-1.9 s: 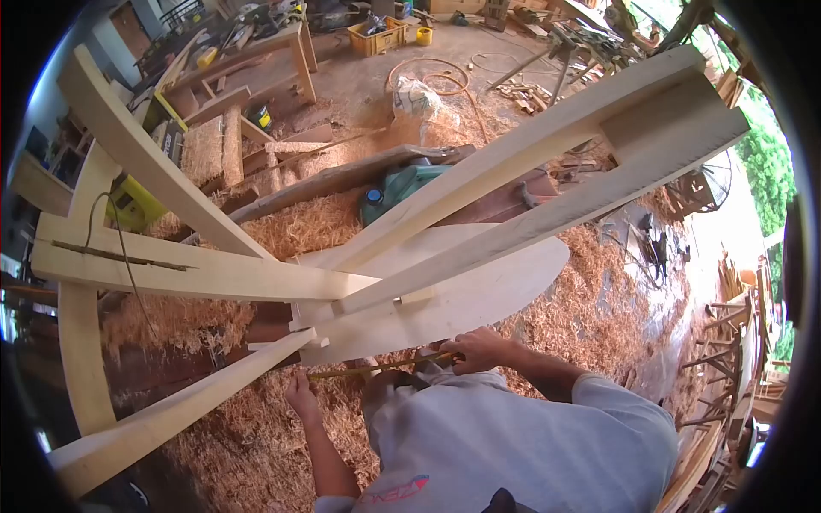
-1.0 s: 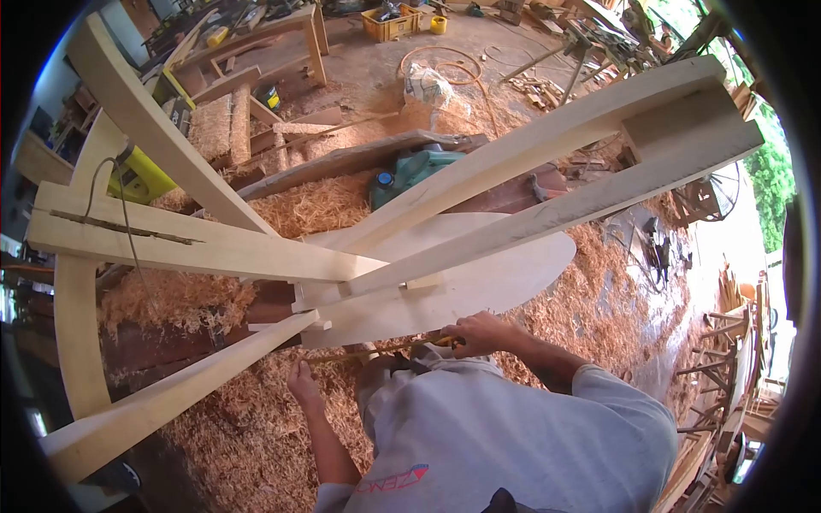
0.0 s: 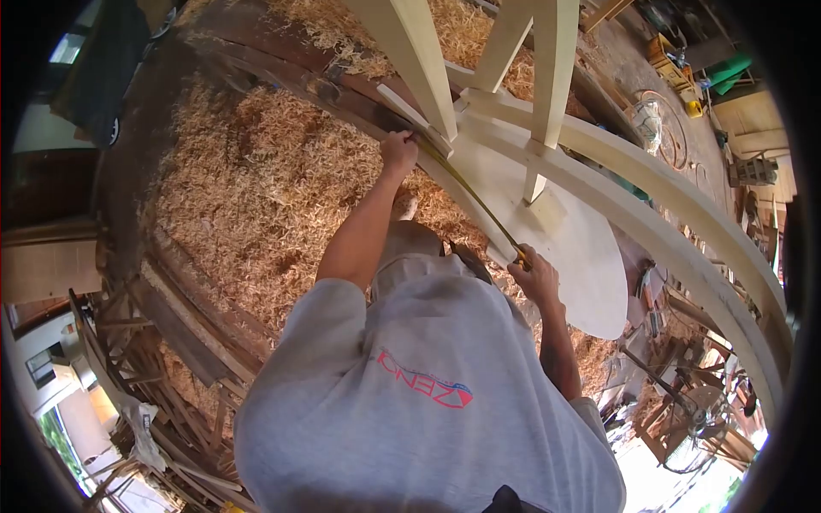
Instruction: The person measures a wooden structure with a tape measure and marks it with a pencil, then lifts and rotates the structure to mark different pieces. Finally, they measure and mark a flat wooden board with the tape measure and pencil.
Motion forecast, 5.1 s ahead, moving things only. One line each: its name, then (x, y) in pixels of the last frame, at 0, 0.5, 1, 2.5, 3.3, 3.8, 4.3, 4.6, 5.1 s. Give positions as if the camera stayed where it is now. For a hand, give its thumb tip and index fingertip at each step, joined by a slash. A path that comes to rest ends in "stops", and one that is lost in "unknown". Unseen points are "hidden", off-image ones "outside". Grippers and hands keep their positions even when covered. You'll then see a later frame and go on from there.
yellow and black tape measure: (523, 258) (523, 256) (524, 256) (520, 271) (527, 282) (525, 261) stops
left hand: (412, 135)/(414, 131) (413, 139)/(413, 131) (438, 151)/(415, 133) (411, 109)/(416, 114) (410, 109)/(418, 112) (412, 110)/(419, 117) (416, 120)/(416, 121) (407, 116)/(413, 121) (414, 129)/(417, 128)
right hand: (513, 264)/(520, 245) (513, 260)/(521, 244) (514, 259)/(522, 245) (507, 277)/(513, 255) (513, 291)/(522, 271) (517, 268)/(522, 253) stops

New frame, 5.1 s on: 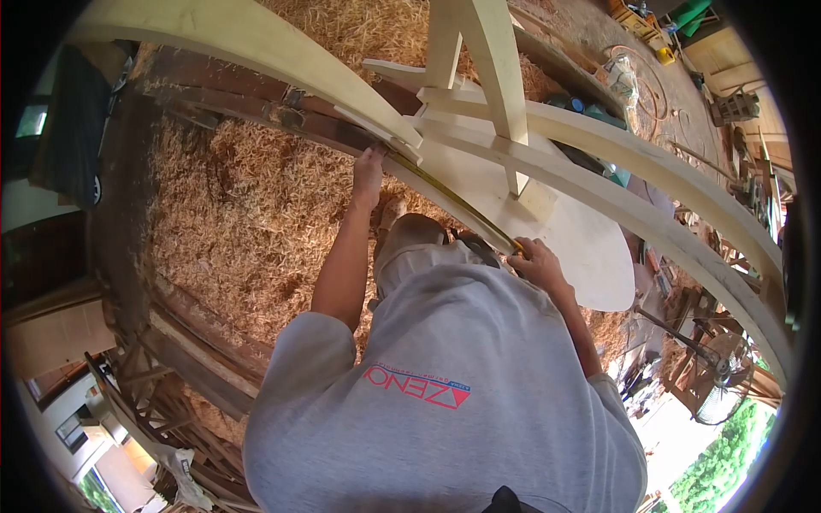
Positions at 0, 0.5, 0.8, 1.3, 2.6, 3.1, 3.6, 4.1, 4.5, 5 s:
yellow and black tape measure: (521, 250) (525, 256) (524, 257) (427, 177) (421, 170) (527, 252) (532, 250) (550, 269) (589, 258) (592, 264)
yellow pencil: hidden hidden (542, 234) (441, 187) (440, 165) (532, 254) (561, 255) (584, 257) (600, 258) hidden
pale wooden chair frame: (513, 142) (513, 142) (513, 142) (513, 142) (513, 142) (513, 142) (513, 142) (513, 142) (513, 142) (534, 137)
left hand: (382, 139)/(386, 137) (391, 149)/(385, 141) (398, 148)/(388, 144) (398, 150)/(389, 146) (399, 149)/(390, 147) (393, 156)/(388, 149) (395, 168)/(383, 160) (383, 158)/(364, 149) (381, 151)/(386, 114) (391, 152)/(396, 129)
right hand: (513, 257)/(517, 239) (514, 264)/(534, 247) (527, 224)/(535, 227) (440, 189)/(437, 180) (428, 163)/(427, 160) (513, 243)/(517, 235) (520, 256)/(534, 240) (539, 273)/(552, 260) (597, 244)/(606, 253) (756, 349)/(757, 309)

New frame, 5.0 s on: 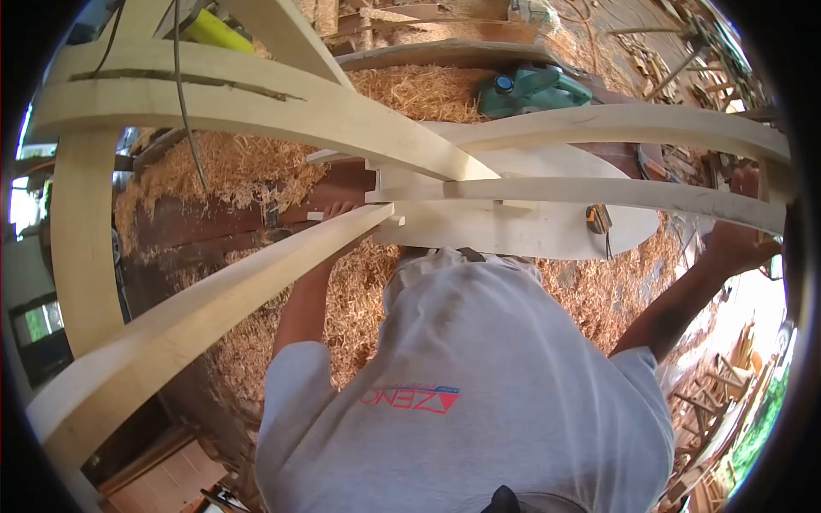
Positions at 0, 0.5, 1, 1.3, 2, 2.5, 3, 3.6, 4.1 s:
pale wooden chair frame: (468, 177) (471, 174) (464, 175) (452, 180) (456, 181) (452, 185) stops
left hand: (374, 227)/(366, 204) (360, 218)/(364, 205) (354, 213)/(356, 205) (358, 213)/(356, 207) (364, 222)/(367, 207) stops

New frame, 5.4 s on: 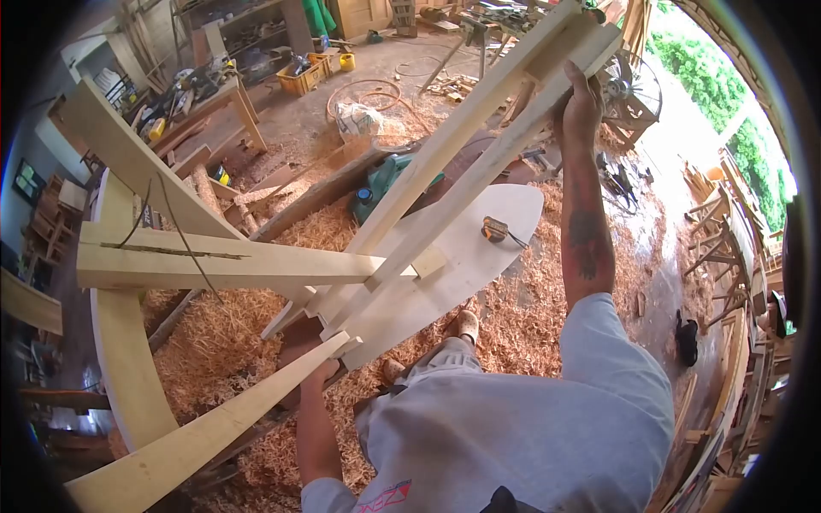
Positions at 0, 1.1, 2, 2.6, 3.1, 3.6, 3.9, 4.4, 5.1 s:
yellow pencil: hidden hidden hidden (186, 155) (169, 139) hidden hidden hidden (166, 145)
pale wooden chair frame: (377, 269) (369, 271) (369, 267) (368, 267) (369, 267) (336, 254) (361, 241) (363, 250) (363, 269)
thin bent metal wire: (159, 176) (159, 176) (159, 176) (158, 196) (139, 201) hidden hidden hidden (138, 209)
left hand: (331, 358)/(327, 344) (333, 355)/(328, 341) (333, 354)/(330, 340) (331, 353)/(326, 339) (332, 352)/(327, 339) (333, 355)/(327, 348) (336, 353)/(331, 346) (333, 356)/(327, 348) (125, 237)/(111, 203)
right hand: (572, 62)/(573, 55) (590, 56)/(588, 53) (580, 67)/(586, 58) (161, 183)/(147, 173) (135, 180)/(142, 178) (185, 168)/(173, 159) (165, 123)/(162, 143) (170, 120)/(162, 143) (131, 183)/(135, 191)

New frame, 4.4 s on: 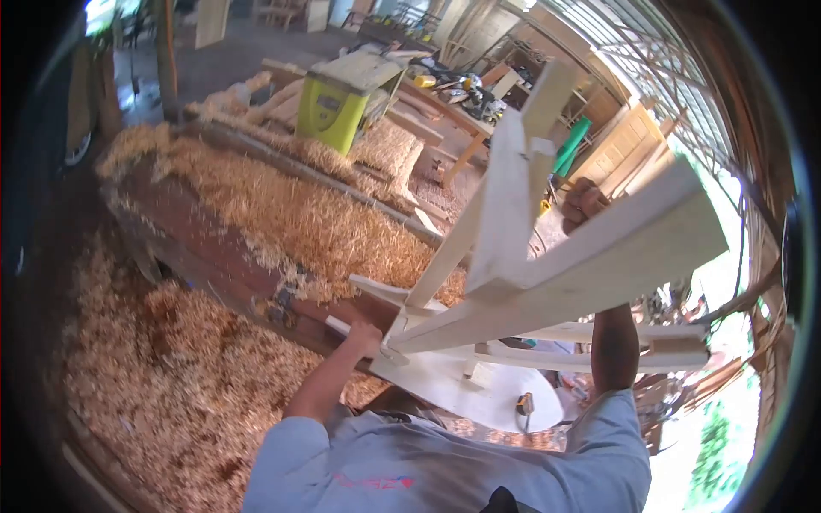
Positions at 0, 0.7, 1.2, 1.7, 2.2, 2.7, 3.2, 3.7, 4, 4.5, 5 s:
yellow pencil: hidden (594, 200) (612, 176) (598, 231) (575, 206) (592, 221) (578, 216) (588, 210) (607, 214) (616, 222) (607, 202)
pale wooden chair frame: (485, 327) (503, 336) stops
thin bent metal wire: hidden (516, 185) (528, 168) (534, 167) (529, 164) (533, 155) (533, 157) (507, 218) (519, 216) (538, 214) (555, 212)
left hand: (370, 348)/(370, 339) (562, 194)/(555, 161) (569, 192)/(567, 186) (579, 180)/(556, 181) (581, 178)/(556, 180) (582, 173)/(553, 180) (588, 172)/(549, 179) (585, 164)/(547, 181) (579, 162)/(547, 180) (585, 168)/(550, 177) (571, 174)/(554, 179)
right hand: (601, 194)/(581, 185) (582, 187)/(568, 184) (597, 169)/(584, 169) (583, 221)/(586, 192) (567, 224)/(580, 214) (581, 208)/(591, 199) (563, 227)/(579, 209) (570, 213)/(582, 207) (611, 184)/(587, 192) (626, 184)/(598, 186) (580, 235)/(598, 222)

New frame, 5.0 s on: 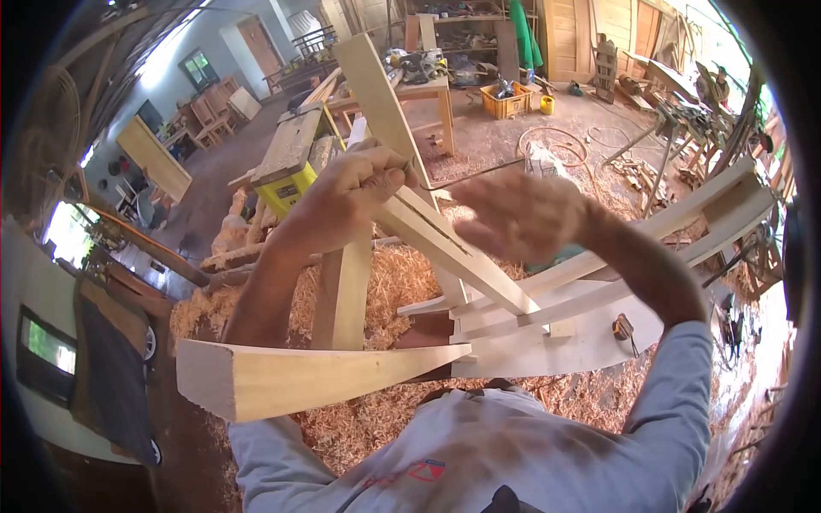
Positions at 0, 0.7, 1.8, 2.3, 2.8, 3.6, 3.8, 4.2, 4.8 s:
yellow pencil: (477, 152) (438, 136) (455, 160) hidden hidden (460, 208) (465, 212) (452, 218) (449, 222)
thin bent metal wire: (472, 176) (414, 166) (411, 163) (418, 162) (430, 168) (412, 170) (418, 174) (403, 196) (411, 187)
right hand: (483, 206)/(468, 197) (434, 159)/(439, 154) (423, 148)/(429, 162) (441, 157)/(433, 177) (473, 214)/(458, 207) (438, 223)/(450, 209) (426, 245)/(445, 227) (400, 242)/(415, 229) (414, 214)/(428, 198)

